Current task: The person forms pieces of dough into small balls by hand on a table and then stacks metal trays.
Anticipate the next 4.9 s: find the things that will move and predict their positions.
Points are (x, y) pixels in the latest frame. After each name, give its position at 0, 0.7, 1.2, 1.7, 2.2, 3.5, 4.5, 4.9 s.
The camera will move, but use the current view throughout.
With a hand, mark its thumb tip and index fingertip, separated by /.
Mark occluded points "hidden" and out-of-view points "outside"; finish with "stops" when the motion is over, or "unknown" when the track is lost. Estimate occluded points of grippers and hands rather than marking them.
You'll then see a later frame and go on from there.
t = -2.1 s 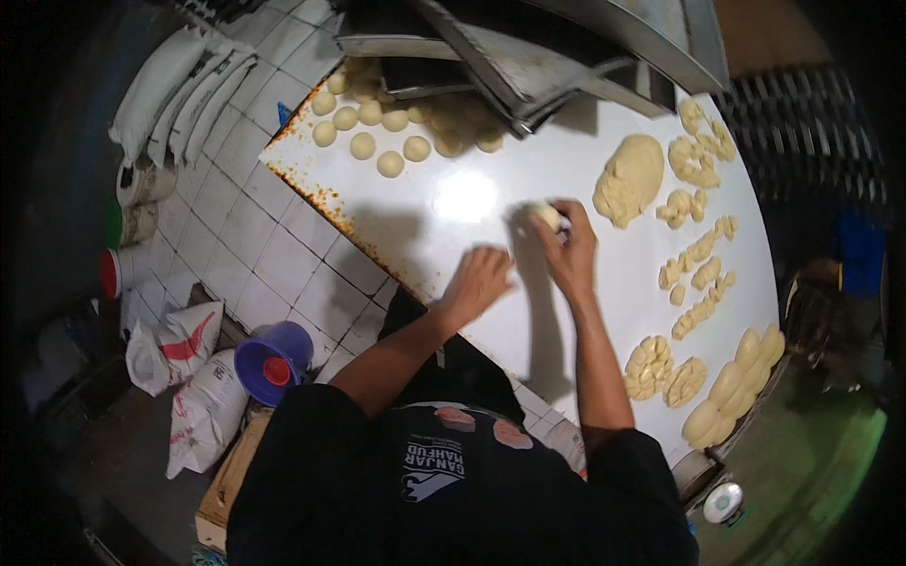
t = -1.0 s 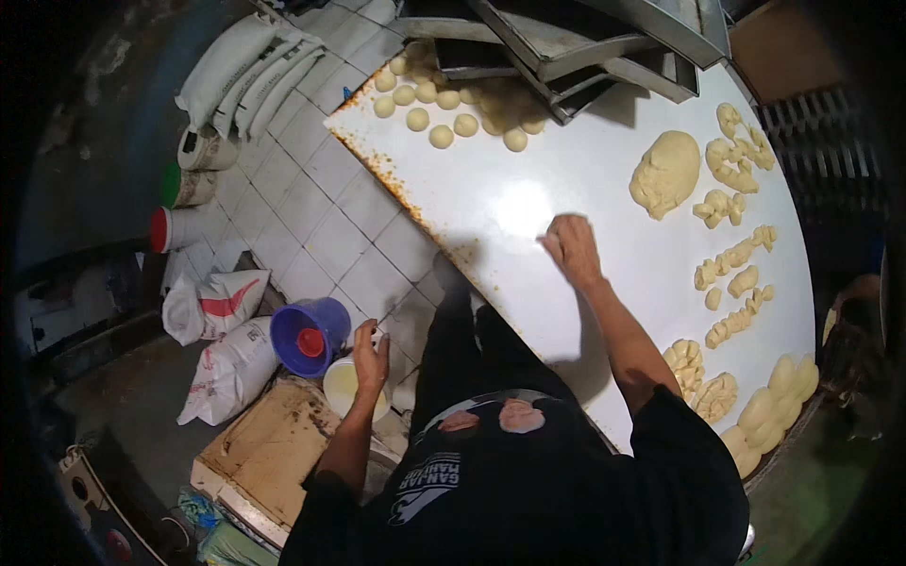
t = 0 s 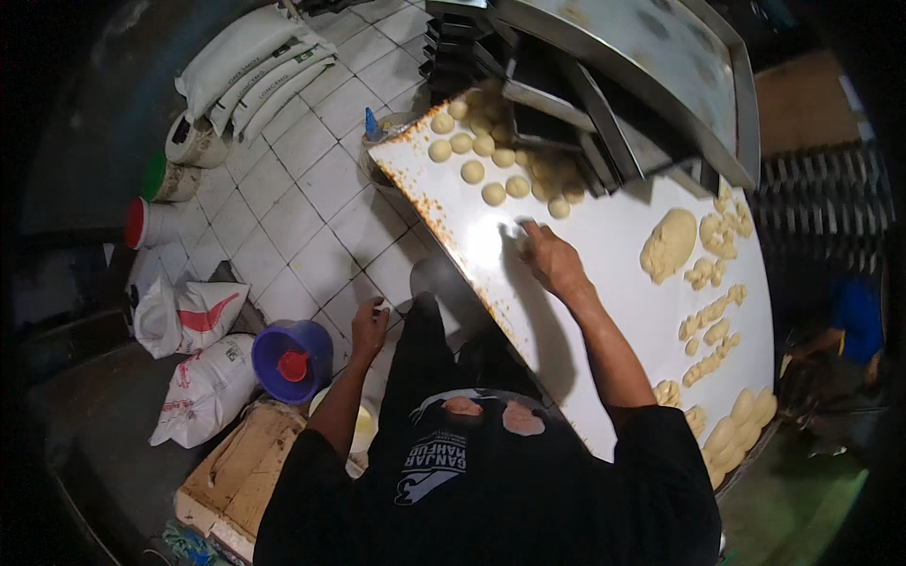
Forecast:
round slab of cut dough pieces: (665, 395) (665, 395) (658, 420) (664, 403) (636, 328) (630, 320) stops
small dough ball: hidden hidden hidden hidden hidden (593, 351) (516, 324) hidden
left hand: (385, 309)/(381, 298) (468, 162)/(469, 131) (674, 402)/(681, 391) (657, 379)/(660, 370) (593, 322)/(619, 306) (566, 353)/(592, 351) (478, 275)/(484, 270) (505, 255)/(506, 245)
right hand: (526, 253)/(524, 224) (593, 359)/(589, 363) (669, 428)/(671, 426) (666, 393)/(673, 381) (600, 373)/(608, 366) (580, 358)/(592, 350) (511, 317)/(526, 315) (518, 299)/(531, 306)

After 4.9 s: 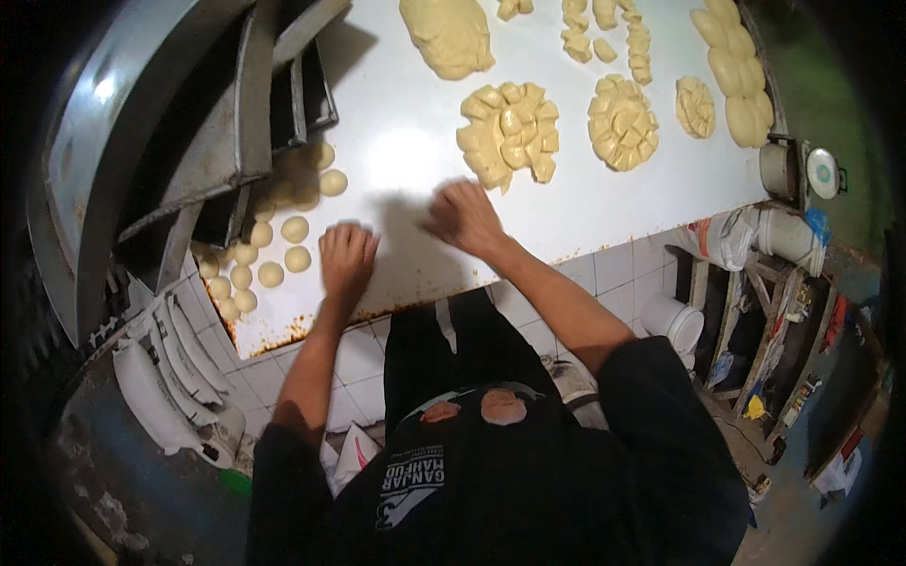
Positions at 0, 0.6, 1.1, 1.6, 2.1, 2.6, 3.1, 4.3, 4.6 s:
small dough ball: hidden hidden hidden hidden (479, 225) (296, 231) hidden hidden hidden
left hand: (377, 247)/(366, 243) (455, 72)/(449, 74) (417, 290)/(411, 287) (401, 239)/(390, 237) (391, 275)/(381, 275) (296, 289)/(266, 289) (430, 218)/(405, 194) (456, 179)/(462, 141) (388, 306)/(393, 297)
right hand: (431, 250)/(444, 238) (442, 250)/(446, 242) (439, 273)/(451, 264) (419, 216)/(432, 206) (480, 233)/(474, 227) (298, 261)/(289, 227) (489, 198)/(502, 184) (474, 280)/(487, 266) (448, 275)/(454, 260)

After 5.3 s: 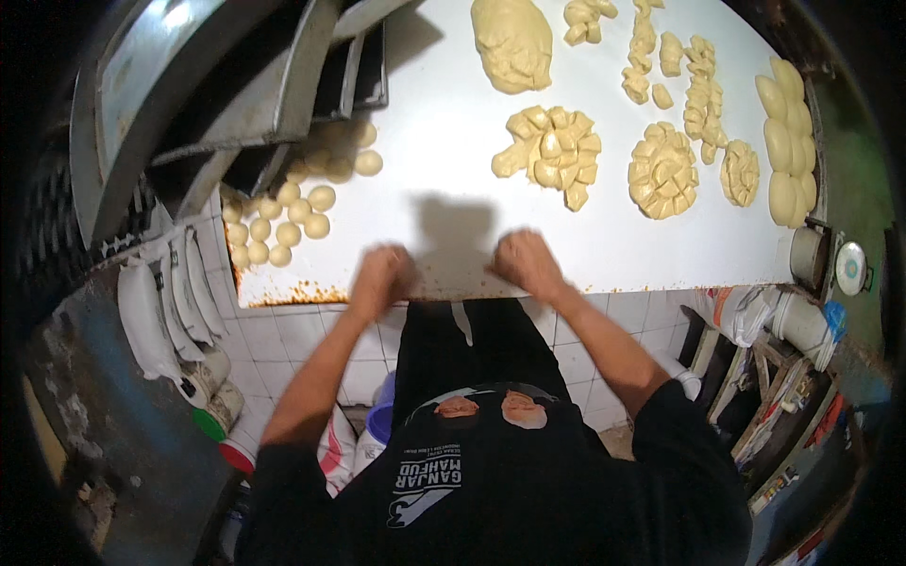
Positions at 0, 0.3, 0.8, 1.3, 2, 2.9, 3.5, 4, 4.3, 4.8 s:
small dough ball: hidden hidden hidden hidden (361, 171) (402, 215) (427, 241) (359, 269) (232, 262) hidden
left hand: (407, 279)/(402, 272) (412, 275)/(410, 266) (452, 248)/(445, 241) (410, 255)/(401, 251) (439, 269)/(426, 255) (395, 357)/(385, 349) (398, 385)/(393, 382) (331, 335)/(326, 329) (258, 293)/(232, 284) (419, 208)/(414, 189)
right hand: (493, 269)/(507, 261) (488, 261)/(496, 248) (450, 235)/(466, 227) (465, 208)/(482, 201) (367, 179)/(388, 157) (410, 204)/(416, 195) (430, 190)/(406, 191) (374, 266)/(366, 246) (255, 281)/(240, 259) (575, 224)/(589, 221)

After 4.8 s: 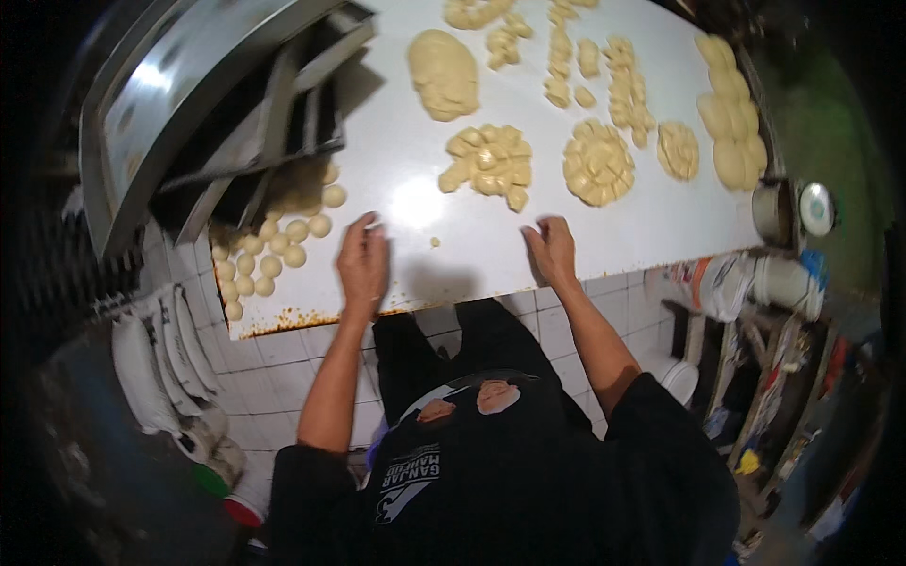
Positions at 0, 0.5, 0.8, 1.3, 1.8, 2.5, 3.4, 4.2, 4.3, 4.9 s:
small dough ball: hidden (530, 285) (520, 237) (507, 203) hidden hidden (477, 246) (287, 286) stops
small dough ball: hidden (524, 319) (516, 275) hidden hidden hidden hidden hidden hidden (288, 286)
left hand: (380, 232)/(374, 217) (530, 276)/(531, 278) (522, 250)/(524, 250) (460, 242)/(459, 217) (404, 280)/(403, 271) (382, 286)/(376, 281) (395, 287)/(386, 284) (359, 342)/(333, 329) (354, 349)/(332, 338) (341, 358)/(327, 349)
right hand: (526, 230)/(539, 225) (532, 309)/(532, 297) (529, 232)/(528, 219) (483, 246)/(495, 231) (455, 269)/(466, 259) (454, 269)/(462, 254) (464, 255)/(456, 239) (364, 291)/(365, 275) (386, 293)/(383, 280) (290, 300)/(284, 277)

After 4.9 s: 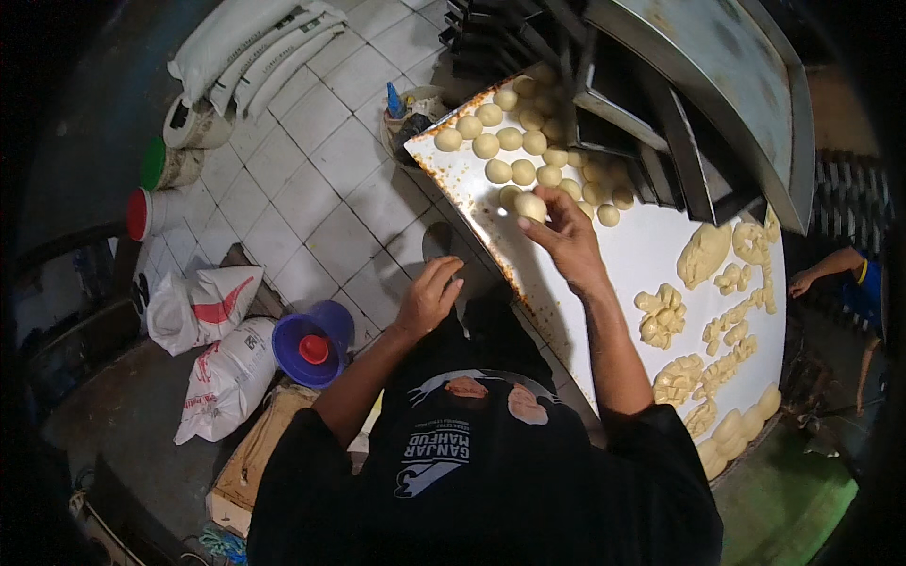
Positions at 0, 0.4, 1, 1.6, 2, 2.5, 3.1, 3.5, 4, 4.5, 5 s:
small dough ball: hidden hidden (640, 327) (606, 343) (574, 324) (552, 250) hidden hidden hidden hidden hidden
left hand: (456, 281)/(458, 261) (462, 202)/(468, 168) (612, 346)/(612, 331) (620, 328)/(620, 337) (592, 320)/(586, 323) (564, 266)/(567, 254) (555, 289)/(561, 283) (539, 310)/(547, 299) (558, 283)/(557, 272) (537, 304)/(537, 293) (556, 291)/(553, 283)
right hand: (520, 219)/(530, 196) (531, 259)/(544, 243) (631, 332)/(642, 324) (610, 352)/(615, 346) (639, 351)/(641, 349) (636, 330)/(646, 336) (586, 315)/(597, 324) (568, 324)/(582, 331) (580, 314)/(593, 315) (557, 336)/(567, 334) (579, 305)/(590, 307)

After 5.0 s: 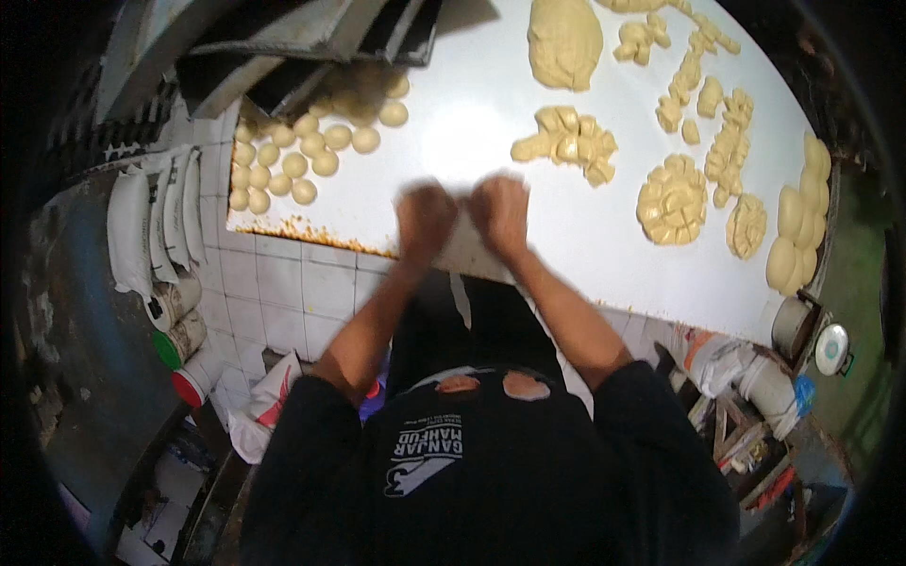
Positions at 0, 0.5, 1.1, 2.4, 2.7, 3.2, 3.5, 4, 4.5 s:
small dough ball: hidden hidden hidden (443, 204) (442, 234) (457, 238) (296, 201) hidden hidden
left hand: (445, 213)/(436, 208) (411, 216)/(406, 209) (405, 238)/(401, 223) (393, 352)/(382, 341) (386, 348)/(380, 338) (343, 289)/(335, 277) (301, 244)/(276, 229) (381, 212)/(371, 180) (502, 248)/(499, 229)
right hand: (473, 208)/(488, 199) (499, 216)/(512, 208) (425, 168)/(436, 142) (424, 217)/(421, 207) (440, 201)/(424, 194) (449, 237)/(441, 211) (303, 224)/(297, 200) (597, 194)/(621, 194) (586, 185)/(598, 167)

